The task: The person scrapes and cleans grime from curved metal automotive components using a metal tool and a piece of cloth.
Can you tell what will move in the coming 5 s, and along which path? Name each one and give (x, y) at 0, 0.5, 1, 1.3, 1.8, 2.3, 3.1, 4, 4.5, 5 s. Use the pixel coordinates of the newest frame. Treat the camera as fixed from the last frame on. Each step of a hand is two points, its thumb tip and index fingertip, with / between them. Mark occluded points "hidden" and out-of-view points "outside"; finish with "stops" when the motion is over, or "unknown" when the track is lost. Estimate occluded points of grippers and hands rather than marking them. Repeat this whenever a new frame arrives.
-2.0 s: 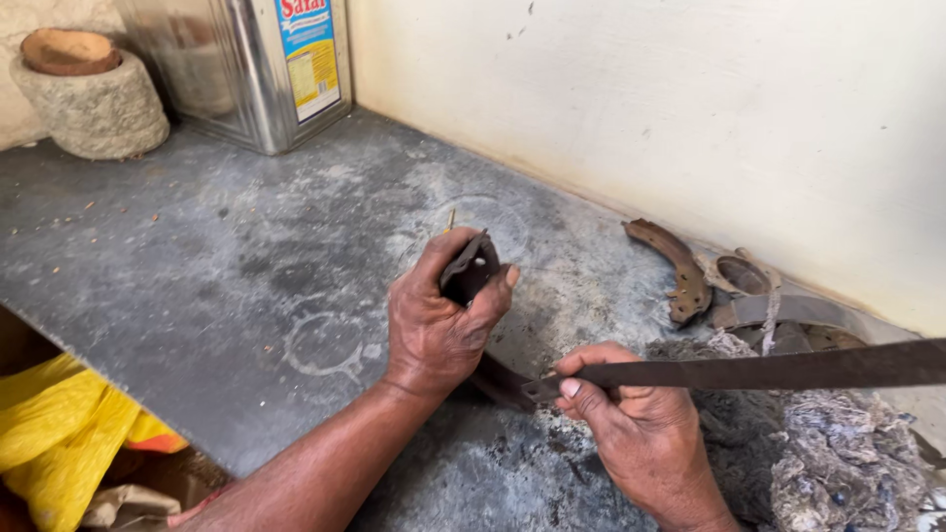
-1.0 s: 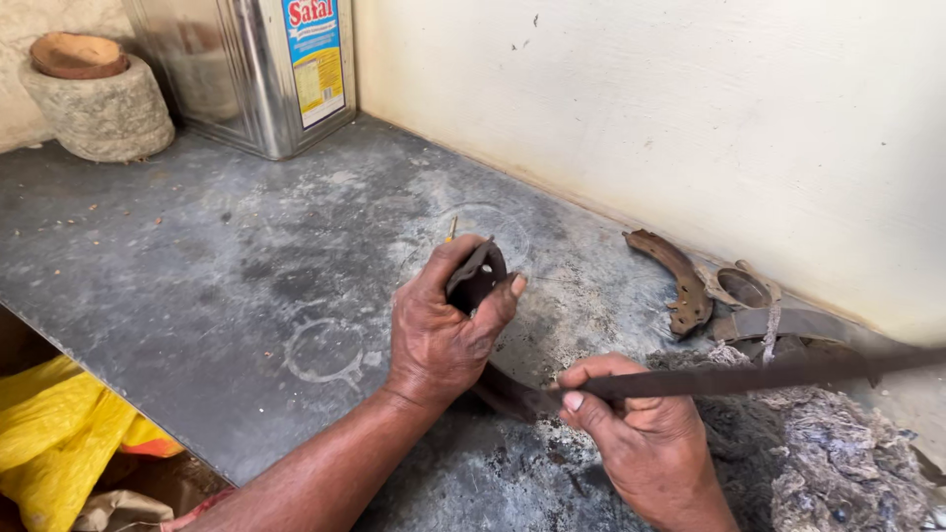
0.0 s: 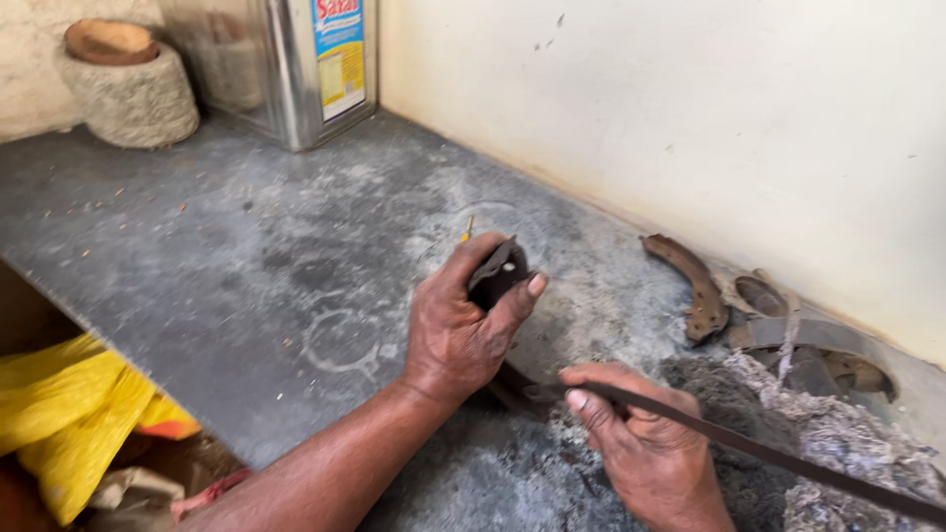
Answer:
dark curved metal brake shoe: (506, 381) (502, 381) (489, 370) (481, 369) (482, 365) (479, 364) (481, 365) (495, 372) (490, 379) (526, 401)
long flat hacksaw blade: (754, 448) (760, 406) (770, 404) (768, 415) (764, 418) (728, 448) (768, 417) (796, 408) (813, 382) (777, 326)
left hand: (540, 281)/(507, 245) (535, 280)/(504, 246) (515, 267)/(490, 279) (508, 263)/(486, 277) (504, 259)/(483, 271) (503, 257)/(485, 269) (506, 257)/(483, 270) (521, 266)/(494, 275) (521, 286)/(495, 297) (536, 336)/(513, 330)
right hand: (574, 397)/(567, 381) (572, 399)/(563, 385) (595, 408)/(585, 386) (605, 418)/(594, 401) (579, 417)/(572, 409) (564, 422)/(552, 409) (577, 413)/(566, 402) (596, 400)/(588, 391) (649, 386)/(646, 375) (636, 363)/(647, 352)

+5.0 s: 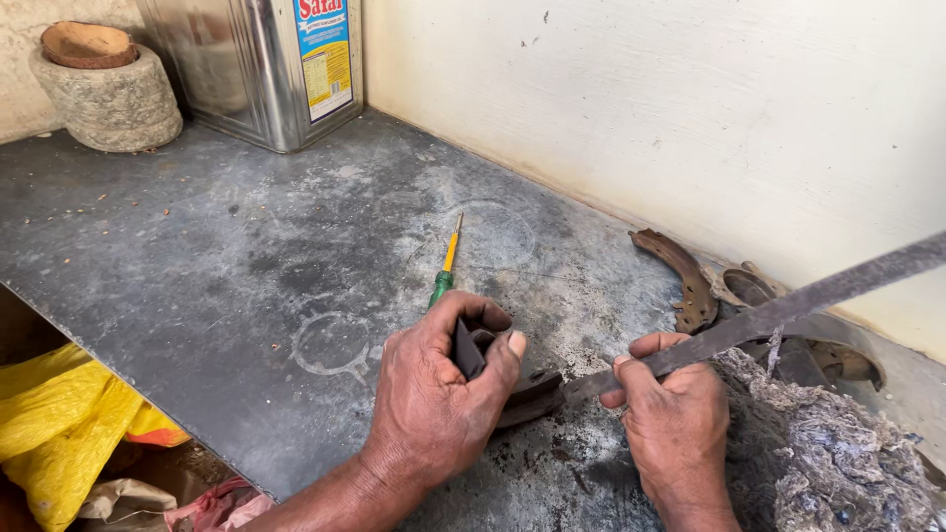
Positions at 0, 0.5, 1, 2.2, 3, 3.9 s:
dark curved metal brake shoe: (510, 406) (493, 368) (512, 380) (516, 367) (533, 413) (530, 402)
long flat hacksaw blade: (761, 319) (758, 312) (733, 281) (759, 303) (748, 311) (754, 313)
left hand: (519, 339)/(496, 334) (560, 360)/(504, 349) (579, 373)/(522, 374) (585, 371)/(519, 365) (548, 360)/(510, 361) (529, 364)/(501, 360)
right hand: (623, 361)/(633, 349) (616, 357)/(633, 342) (594, 355)/(609, 351) (591, 360)/(606, 360) (613, 363)/(625, 358) (619, 359)/(626, 350)

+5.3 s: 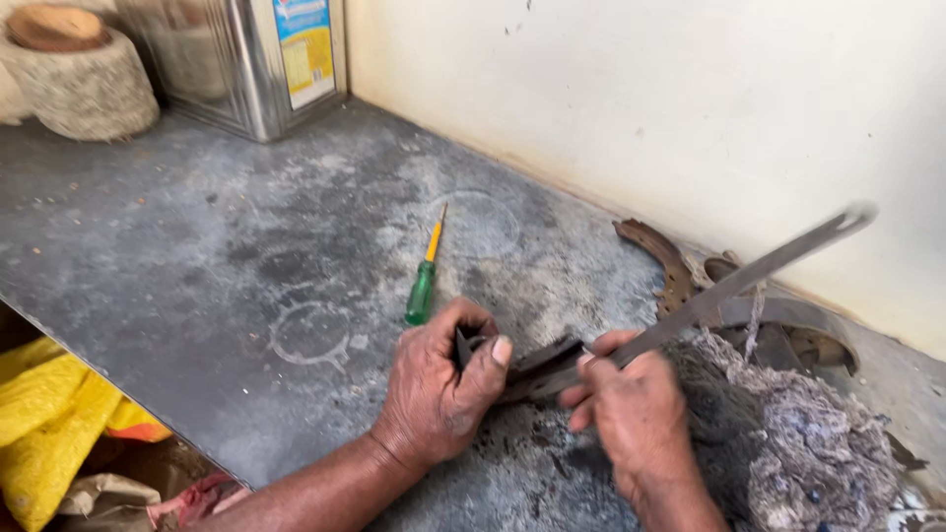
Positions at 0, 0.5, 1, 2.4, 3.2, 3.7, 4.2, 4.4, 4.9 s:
dark curved metal brake shoe: (517, 383) (520, 377) (520, 373) (526, 363) (532, 364) (529, 360) stops
long flat hacksaw blade: (695, 307) (676, 317) (739, 316) (694, 306) (698, 296) (730, 286) (733, 309) (739, 320) (737, 323)
left hand: (510, 340)/(485, 340) (514, 344)/(488, 344) (489, 348)/(482, 353) (492, 374)/(487, 367) (500, 375)/(495, 365) (499, 368)/(499, 357) (489, 359)/(492, 354) stops
right hand: (585, 355)/(591, 351) (579, 356)/(583, 351) (614, 344)/(622, 339) (572, 353)/(571, 354) (578, 355)/(579, 355) (593, 346)/(593, 343) (581, 349)/(581, 343) (579, 350)/(573, 351) (572, 353)/(566, 356)

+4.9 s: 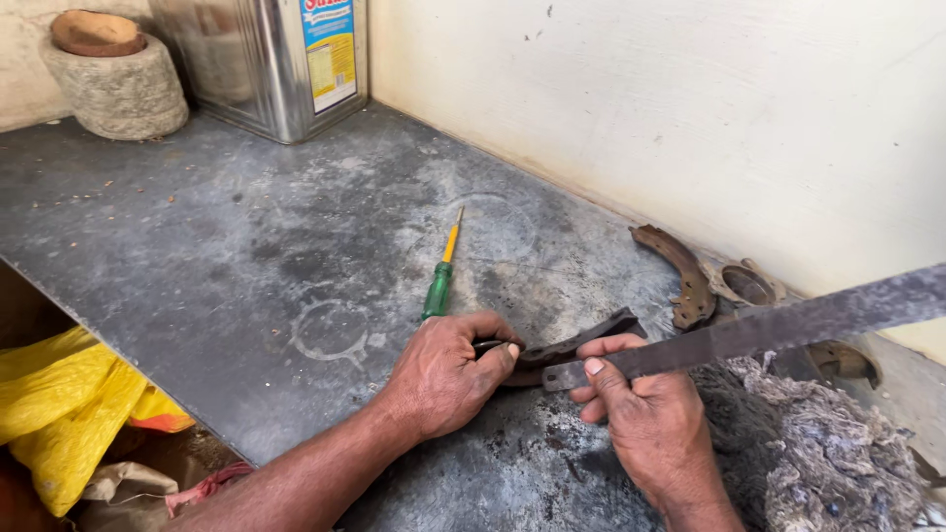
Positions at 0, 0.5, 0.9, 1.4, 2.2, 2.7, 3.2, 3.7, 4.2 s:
dark curved metal brake shoe: (550, 358) (549, 354) (554, 356) (558, 356) (560, 355) (563, 353) (559, 359) (576, 351) (585, 335)
long flat hacksaw blade: (761, 331) (763, 326) (765, 323) (760, 322) (759, 320) (730, 322) (781, 342) (790, 336) (762, 328)
left hand: (508, 354)/(510, 349) (509, 349)/(511, 345) (512, 352)/(513, 350) (514, 353)/(513, 350) (511, 355)/(511, 350) (514, 353)/(516, 352) (518, 353)/(515, 350) (517, 372)/(524, 355) (534, 399)/(532, 355)
right hand: (591, 356)/(584, 359) (591, 359)/(584, 356) (603, 359)/(596, 356) (600, 359)/(593, 356) (607, 351)/(600, 348) (584, 352)/(574, 358) (622, 350)/(612, 346) (634, 350)/(629, 344) (610, 350)/(604, 355)

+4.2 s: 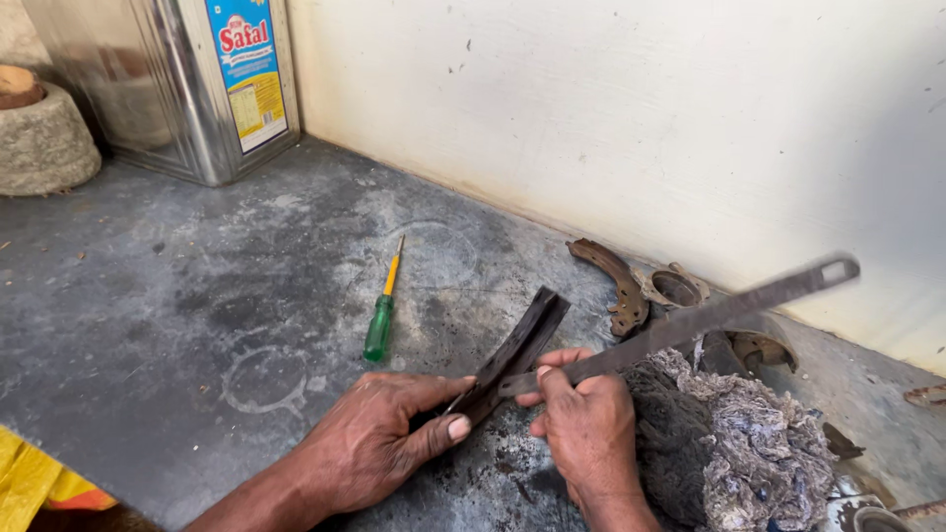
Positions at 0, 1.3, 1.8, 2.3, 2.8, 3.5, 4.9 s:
long flat hacksaw blade: (676, 330) (636, 328) (655, 331) (619, 322) (682, 324) (649, 325) (673, 319)
left hand: (467, 427)/(468, 381) (464, 454)/(474, 386) (466, 449)/(469, 383) (467, 451)/(476, 383) (465, 430)/(469, 382) (465, 435)/(475, 381) (456, 434)/(477, 385)
right hand: (545, 367)/(541, 372) (524, 378)/(514, 384) (537, 376)/(525, 375) (518, 379)/(507, 387) (546, 371)/(543, 367) (528, 375)/(520, 381) (553, 372)/(543, 371)

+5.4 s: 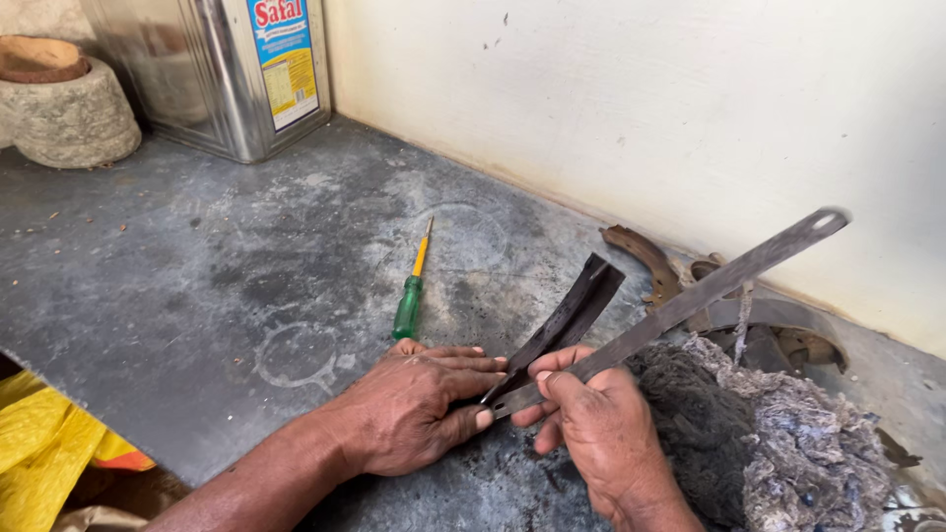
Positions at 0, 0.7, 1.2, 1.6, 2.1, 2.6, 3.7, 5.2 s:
long flat hacksaw blade: (668, 315) (676, 301) (762, 340) (745, 341) (757, 339) (743, 337) (714, 320) (719, 409)
left hand: (487, 421)/(501, 380) (485, 423)/(498, 373) (500, 451)/(494, 377) (502, 428)/(491, 376) (492, 427)/(488, 379) (486, 417)/(486, 371) (486, 413)/(487, 363) (485, 417)/(485, 373)
right hand: (546, 368)/(536, 376) (547, 372)/(536, 376) (605, 345)/(597, 339) (587, 363)/(574, 358) (584, 362)/(574, 354) (578, 369)/(570, 361) (573, 361)/(561, 360) (534, 398)/(526, 384)

